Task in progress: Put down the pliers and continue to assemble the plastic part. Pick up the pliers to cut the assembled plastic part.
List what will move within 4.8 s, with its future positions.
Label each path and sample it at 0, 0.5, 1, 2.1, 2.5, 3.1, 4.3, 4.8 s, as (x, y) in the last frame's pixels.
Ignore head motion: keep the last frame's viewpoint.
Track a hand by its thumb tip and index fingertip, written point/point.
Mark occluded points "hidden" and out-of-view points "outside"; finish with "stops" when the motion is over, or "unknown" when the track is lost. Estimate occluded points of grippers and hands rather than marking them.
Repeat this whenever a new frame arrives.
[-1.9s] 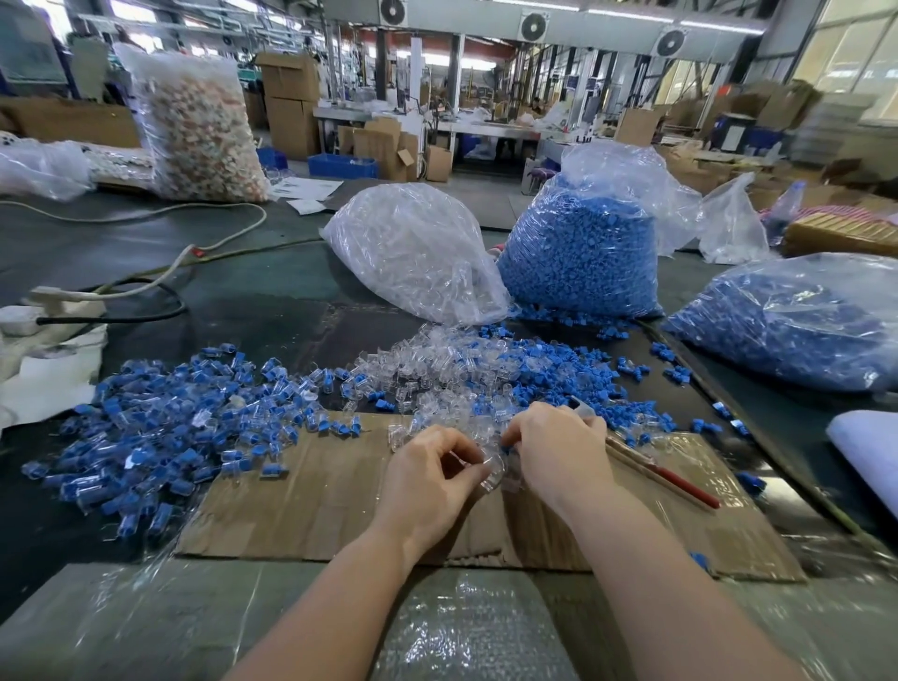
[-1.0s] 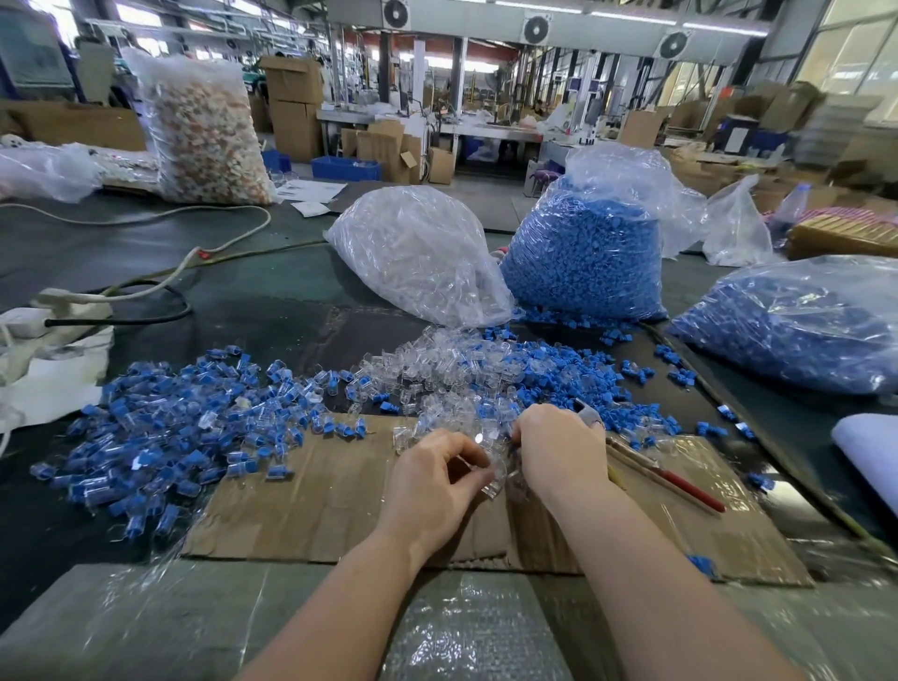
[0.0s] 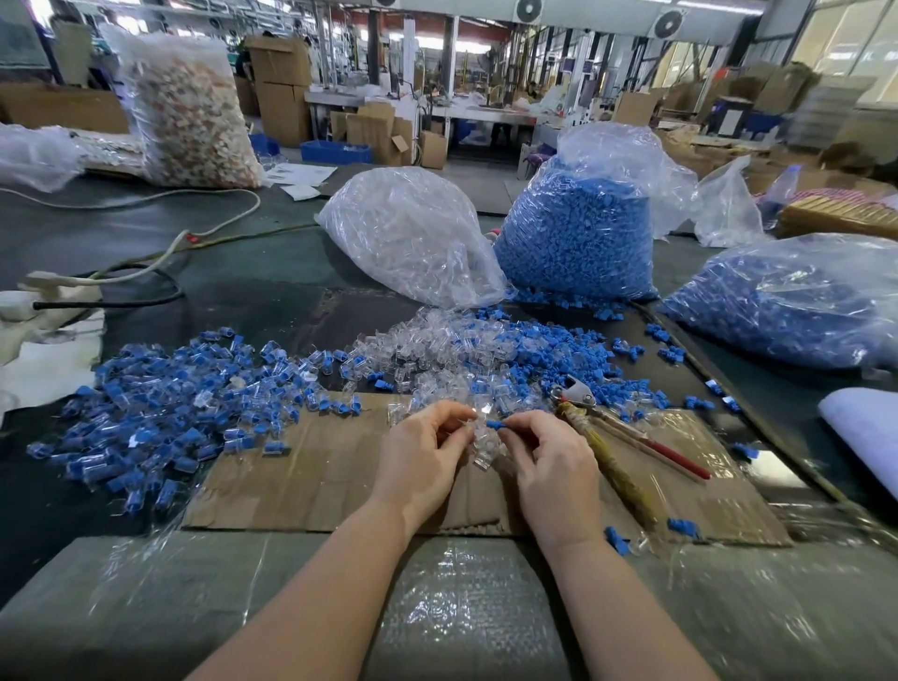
pliers with red and yellow handles: (609, 441) (609, 441) (609, 441) (609, 441) (609, 441) (570, 409) (493, 430) (500, 429)
small blue plastic insert: (494, 424) (485, 436) (482, 437) (482, 439) (483, 439) (476, 432) (436, 386) (439, 383)
small clear plastic housing: (476, 424) (477, 433) (473, 433) (477, 433) (478, 433) (470, 428) (432, 389) (435, 386)
left hand: (473, 426)/(484, 416) (476, 437)/(486, 427) (473, 433)/(484, 425) (479, 436)/(487, 429) (480, 434)/(487, 428) (469, 432)/(476, 422) (429, 390)/(433, 384) (429, 386)/(432, 381)
right hand: (502, 430)/(500, 429) (482, 441)/(494, 453) (474, 447)/(474, 424) (478, 448)/(477, 430) (477, 445)/(478, 433) (548, 406)/(573, 384) (500, 463)/(498, 465) (510, 466)/(500, 455)

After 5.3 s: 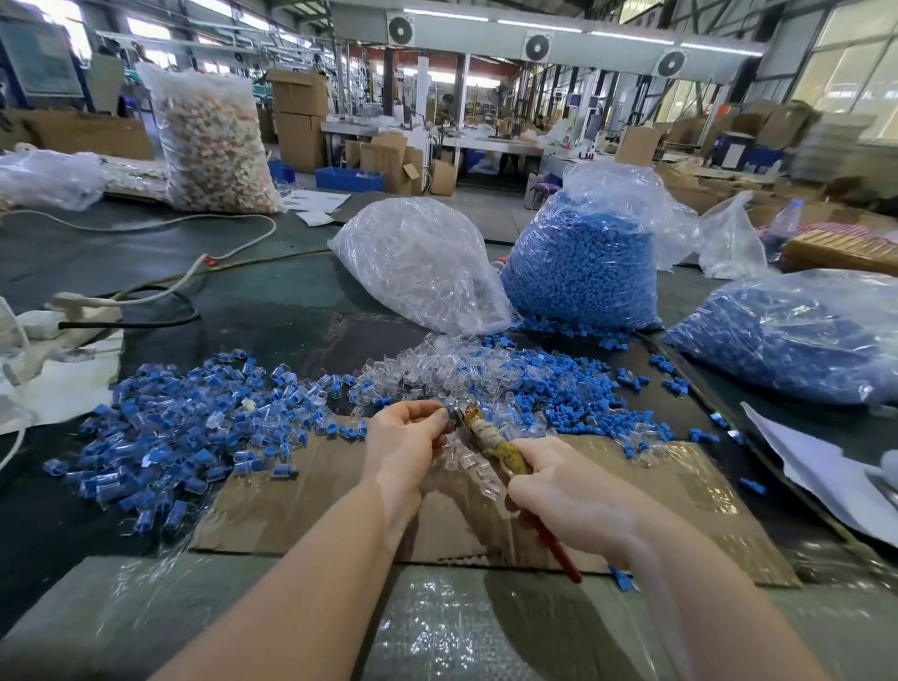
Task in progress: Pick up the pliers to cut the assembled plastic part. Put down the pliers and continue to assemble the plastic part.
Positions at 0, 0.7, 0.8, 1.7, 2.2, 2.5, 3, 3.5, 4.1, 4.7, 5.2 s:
pliers with red and yellow handles: (507, 461) (524, 446) (521, 446) (566, 449) (568, 424) (584, 457) stops
small clear plastic housing: hidden hidden hidden hidden (503, 476) (495, 469) (487, 466) (476, 451) (473, 447) (477, 458) (473, 457)
left hand: (441, 414)/(444, 407) (435, 401)/(438, 391) (451, 401)/(451, 387) (402, 415)/(410, 399) (506, 481)/(510, 457) (495, 471)/(504, 448) (485, 465)/(499, 448) (476, 465)/(487, 435) (468, 453)/(478, 440) (478, 464)/(490, 454) (468, 457)/(480, 451)
right hand: (505, 484)/(512, 491) (510, 481)/(508, 468) (507, 484)/(508, 478) (546, 453)/(579, 420) (559, 425)/(578, 408) (612, 424)/(604, 406) (617, 432)/(603, 425) (498, 418)/(496, 421) (490, 453)/(490, 445) (484, 462)/(481, 455) (472, 464)/(470, 442)

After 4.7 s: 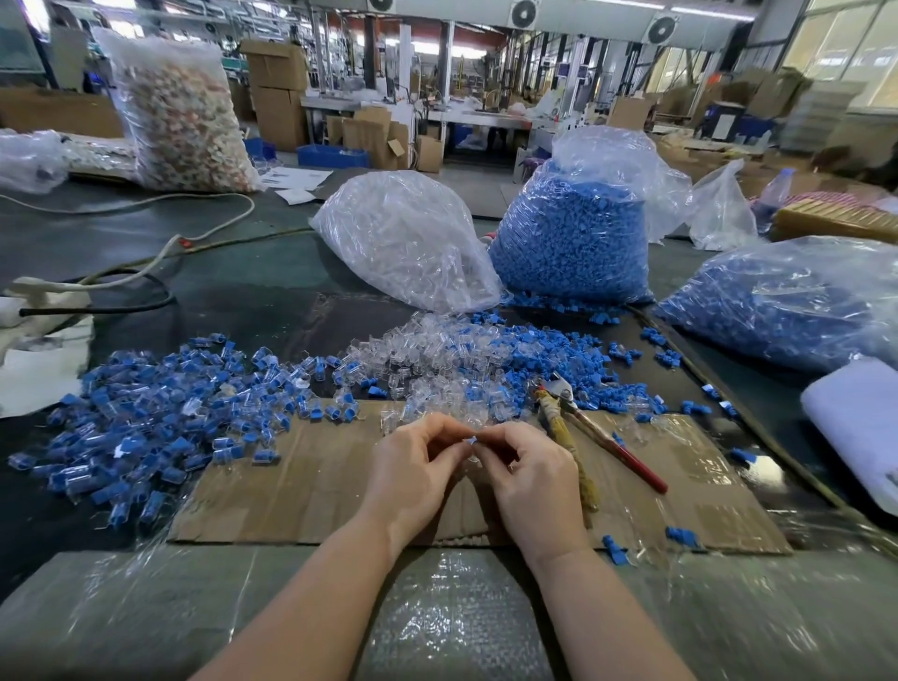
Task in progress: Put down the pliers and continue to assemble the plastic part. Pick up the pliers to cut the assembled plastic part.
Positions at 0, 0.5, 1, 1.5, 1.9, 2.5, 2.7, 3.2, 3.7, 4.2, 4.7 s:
pliers with red and yellow handles: (584, 440) (584, 440) (558, 416) (565, 428) (549, 400) (500, 434) (500, 432) (500, 433) (517, 434) (563, 430) (586, 437)
small blue plastic insert: (473, 440) (470, 440) (469, 441) (466, 440) (456, 410) (439, 390) (441, 388) (444, 392) (411, 392) (399, 398) hidden
small clear plastic housing: (467, 440) (463, 439) (463, 438) (462, 437) (451, 408) (435, 393) (436, 391) (439, 394) hidden hidden hidden
left hand: (469, 446)/(481, 436) (459, 439)/(471, 433) (463, 441)/(466, 433) (460, 441)/(463, 432) (450, 414)/(451, 409) (433, 394)/(434, 393) (431, 392)/(433, 392) (435, 394)/(436, 392) (401, 387)/(408, 382) (388, 399)/(389, 385) (439, 419)/(440, 406)
right hand: (475, 444)/(471, 437) (463, 446)/(460, 424) (535, 404)/(549, 382) (551, 452)/(583, 440) (543, 412)/(560, 419) (514, 471)/(507, 461) (514, 471)/(495, 456) (510, 463)/(507, 468) (507, 472)/(497, 450) (545, 438)/(573, 422) (619, 416)/(601, 395)

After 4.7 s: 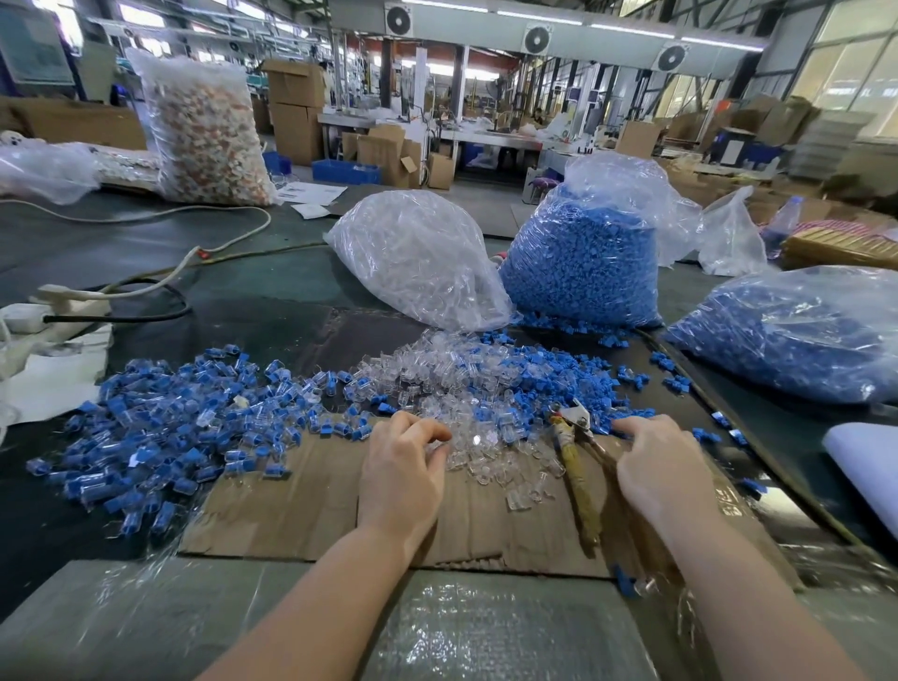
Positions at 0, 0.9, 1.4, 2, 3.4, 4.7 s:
pliers with red and yellow handles: (586, 465) (586, 465) (586, 465) (586, 465) (586, 465) (542, 453)
small blue plastic insert: hidden (510, 429) (500, 445) (479, 452) (476, 464) (464, 413)
small clear plastic housing: hidden hidden (476, 459) (464, 449) (471, 460) (460, 416)
left hand: (449, 437)/(451, 425) (505, 482)/(507, 466) (470, 463)/(477, 457) (456, 451)/(460, 444) (469, 460)/(479, 455) (456, 414)/(460, 407)
right hand: (629, 441)/(611, 419) (518, 426)/(511, 429) (508, 448)/(499, 438) (484, 460)/(493, 472) (461, 476)/(470, 455) (527, 475)/(536, 485)

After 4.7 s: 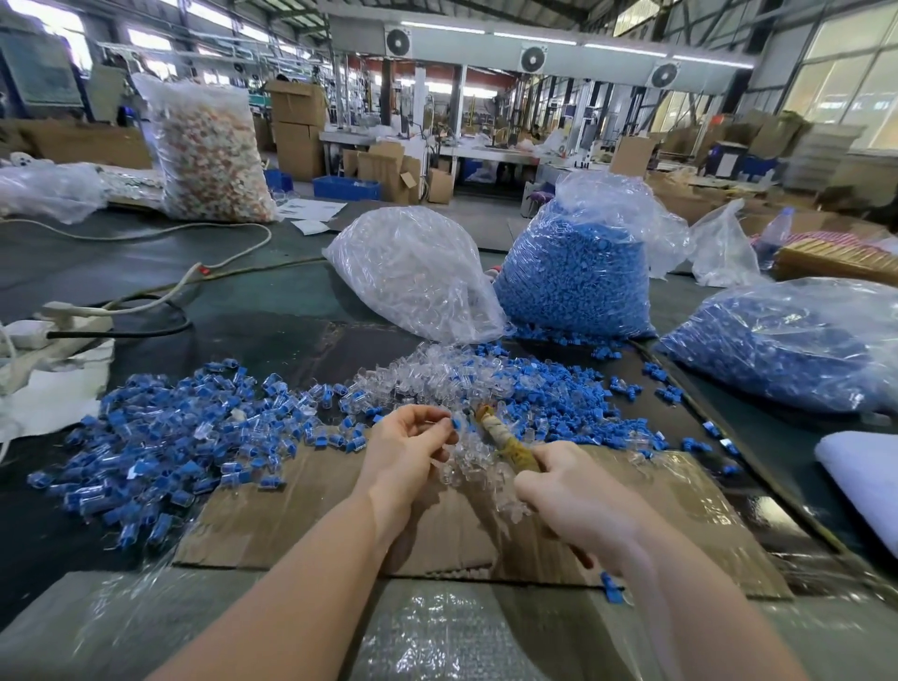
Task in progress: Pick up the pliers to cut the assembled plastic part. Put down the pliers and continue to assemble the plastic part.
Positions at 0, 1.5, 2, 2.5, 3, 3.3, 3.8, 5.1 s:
pliers with red and yellow handles: (521, 458) (501, 468) (544, 450) (601, 469) (619, 484) stops
small blue plastic insert: (455, 423) (449, 426) (396, 420) hidden hidden hidden hidden hidden
small clear plastic housing: hidden hidden hidden hidden (521, 502) (500, 493) (497, 476) (480, 469)
left hand: (447, 423)/(450, 417) (440, 426)/(442, 419) (386, 414)/(390, 410) (374, 427)/(375, 405) (530, 507)/(529, 475) (508, 485)/(507, 467) (494, 480)/(497, 475) (481, 470)/(480, 467)
right hand: (514, 483)/(522, 491) (500, 483)/(507, 497) (531, 477)/(521, 467) (587, 475)/(614, 440) (570, 446)/(541, 432) (558, 440)/(550, 437) (510, 459)/(502, 441) (491, 479)/(480, 458)

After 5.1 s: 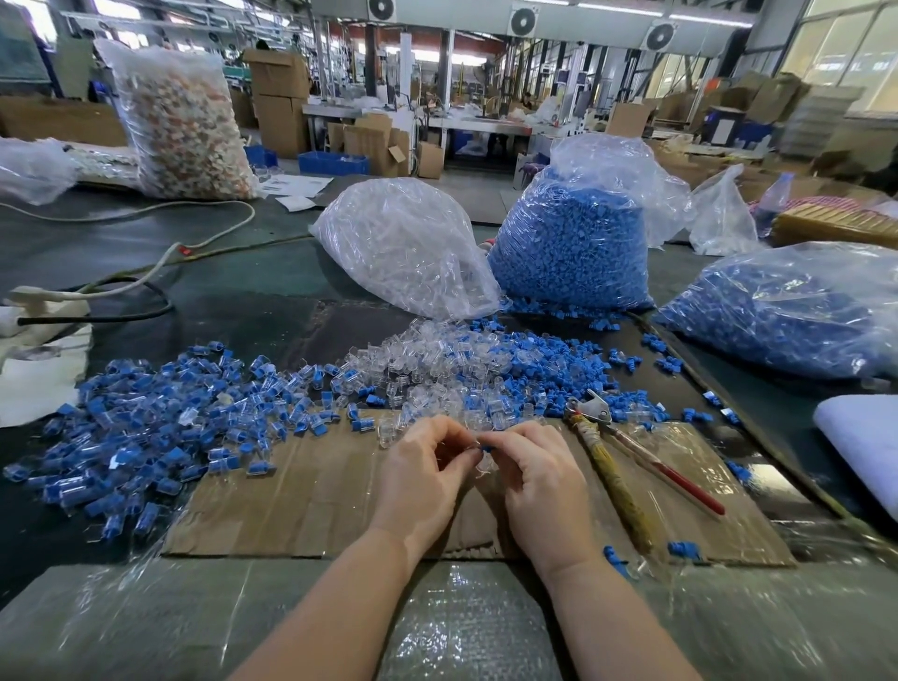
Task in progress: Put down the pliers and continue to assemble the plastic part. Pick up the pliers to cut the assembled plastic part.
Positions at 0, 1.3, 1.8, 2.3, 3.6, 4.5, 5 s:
pliers with red and yellow handles: (623, 459) (623, 459) (623, 459) (623, 459) (529, 437) (504, 475) (507, 469)
small blue plastic insert: (485, 447) (476, 446) (477, 446) (476, 448) (456, 424) (447, 422) (446, 419)
small clear plastic housing: (478, 449) (470, 442) (471, 443) (471, 445) (450, 424) (443, 425) (442, 422)
left hand: (479, 451)/(478, 447) (467, 445)/(482, 433) (469, 444)/(477, 436) (470, 445)/(480, 438) (447, 427)/(454, 417) (439, 424)/(442, 417) (439, 421)/(444, 415)
right hand: (490, 459)/(478, 438) (474, 457)/(474, 436) (477, 455)/(482, 456) (470, 455)/(470, 437) (521, 435)/(531, 472) (511, 518)/(464, 492) (506, 503)/(473, 489)

